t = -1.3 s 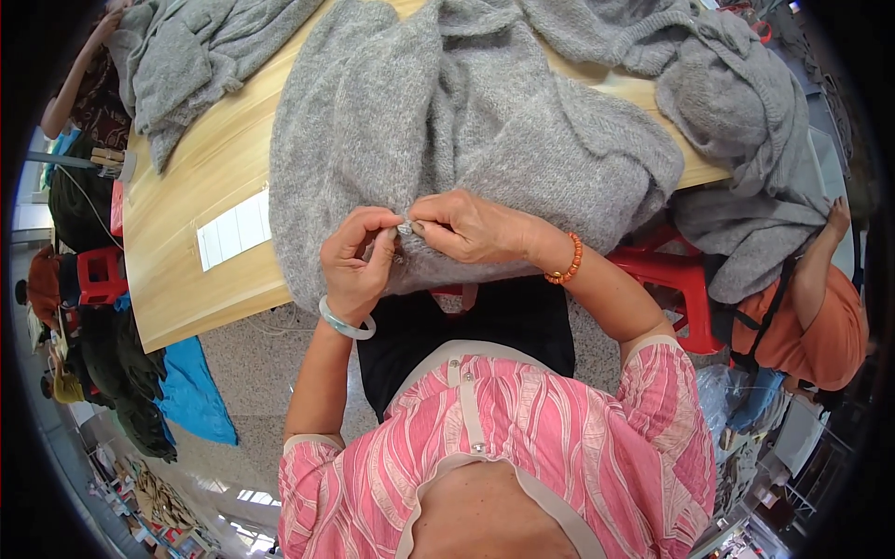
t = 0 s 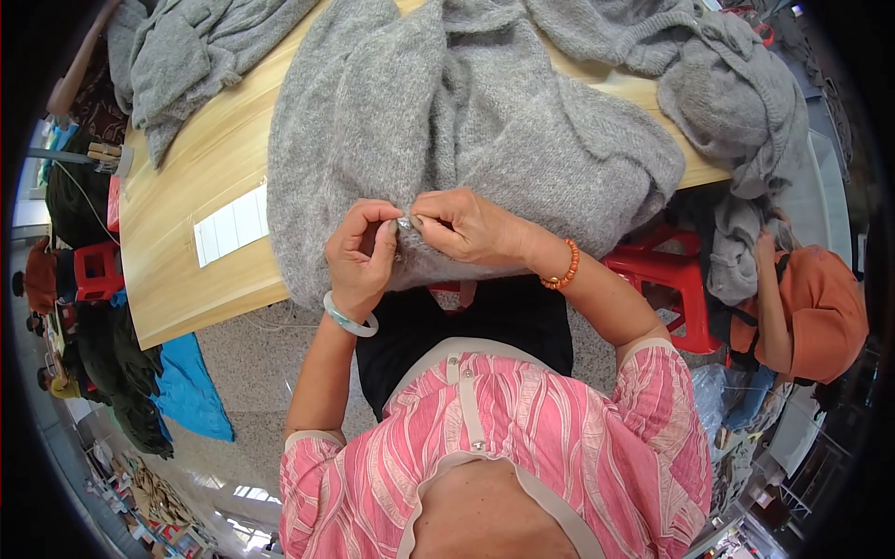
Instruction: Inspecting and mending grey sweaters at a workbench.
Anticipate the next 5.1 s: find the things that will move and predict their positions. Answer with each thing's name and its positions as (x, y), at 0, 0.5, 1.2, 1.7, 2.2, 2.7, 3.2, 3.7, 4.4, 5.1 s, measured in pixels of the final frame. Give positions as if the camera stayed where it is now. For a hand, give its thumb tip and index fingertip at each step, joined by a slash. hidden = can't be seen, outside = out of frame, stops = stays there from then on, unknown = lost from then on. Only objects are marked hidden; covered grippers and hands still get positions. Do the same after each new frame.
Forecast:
grey knit sweater: (454, 140) (453, 142) (457, 134) (455, 123) (456, 126) (448, 120) (447, 114) (451, 124) stops
left hand: (393, 223)/(395, 216) (396, 241)/(391, 235) (359, 206)/(348, 195) (381, 206)/(373, 199) (381, 211)/(369, 206) (382, 210)/(374, 206) (386, 209)/(379, 207) (391, 214)/(384, 209) (389, 217)/(382, 212) (384, 212)/(378, 206)
right hand: (424, 228)/(432, 227) (414, 235)/(419, 230) (383, 206)/(385, 204) (396, 198)/(406, 204) (398, 208)/(408, 212) (398, 211)/(403, 214) (402, 198)/(400, 191) (406, 199)/(398, 192) (403, 201)/(401, 193) (401, 206)/(398, 199)

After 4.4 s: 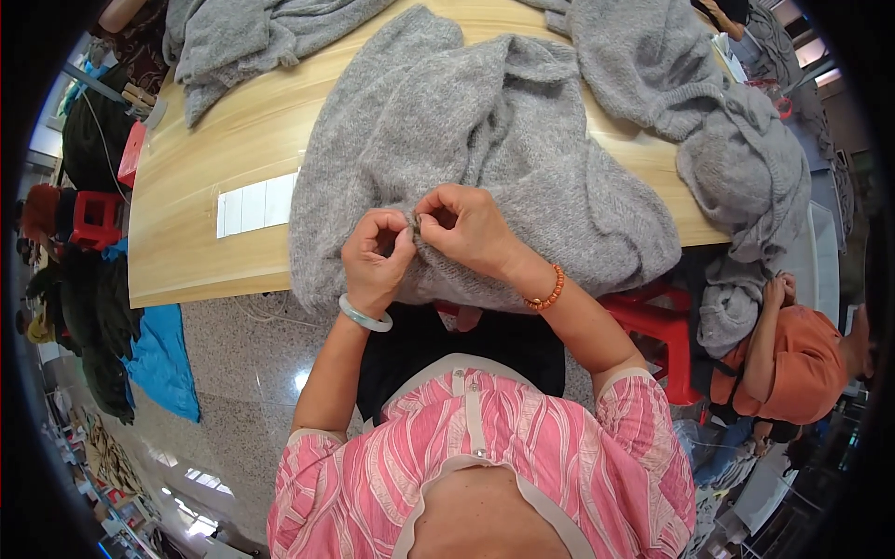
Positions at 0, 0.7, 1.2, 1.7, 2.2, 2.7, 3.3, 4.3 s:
left hand: (407, 232)/(402, 225) (404, 226)/(399, 219) (407, 228)/(403, 223) (408, 225)/(403, 220) (409, 223)/(407, 212) (414, 220)/(417, 197) (402, 233)/(393, 200) (403, 247)/(395, 233)
right hand: (424, 219)/(423, 212) (422, 224)/(421, 217) (422, 226)/(427, 220) (422, 221)/(427, 213) (427, 224)/(428, 222) (429, 224)/(428, 223) (424, 236)/(411, 219) (432, 236)/(421, 218)

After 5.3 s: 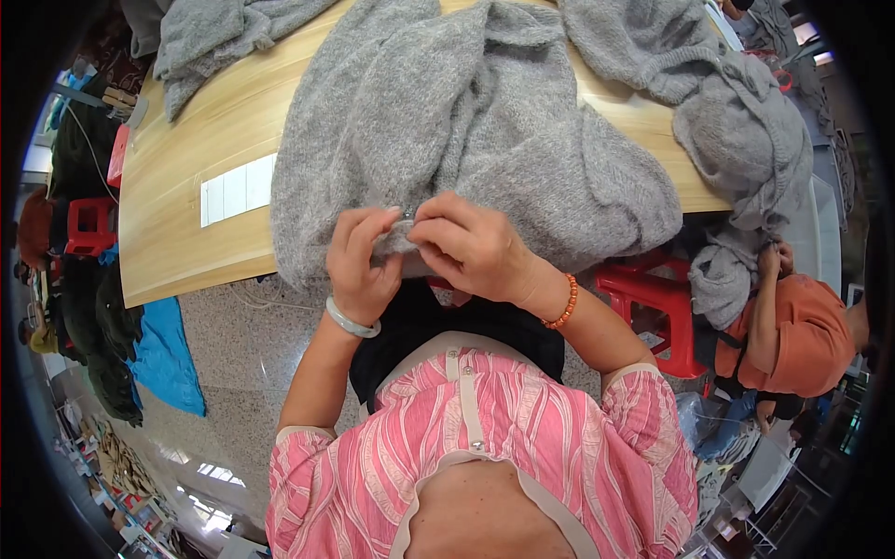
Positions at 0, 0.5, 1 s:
right hand: (427, 244)/(419, 233) (416, 213)/(418, 226) (421, 199)/(417, 217)

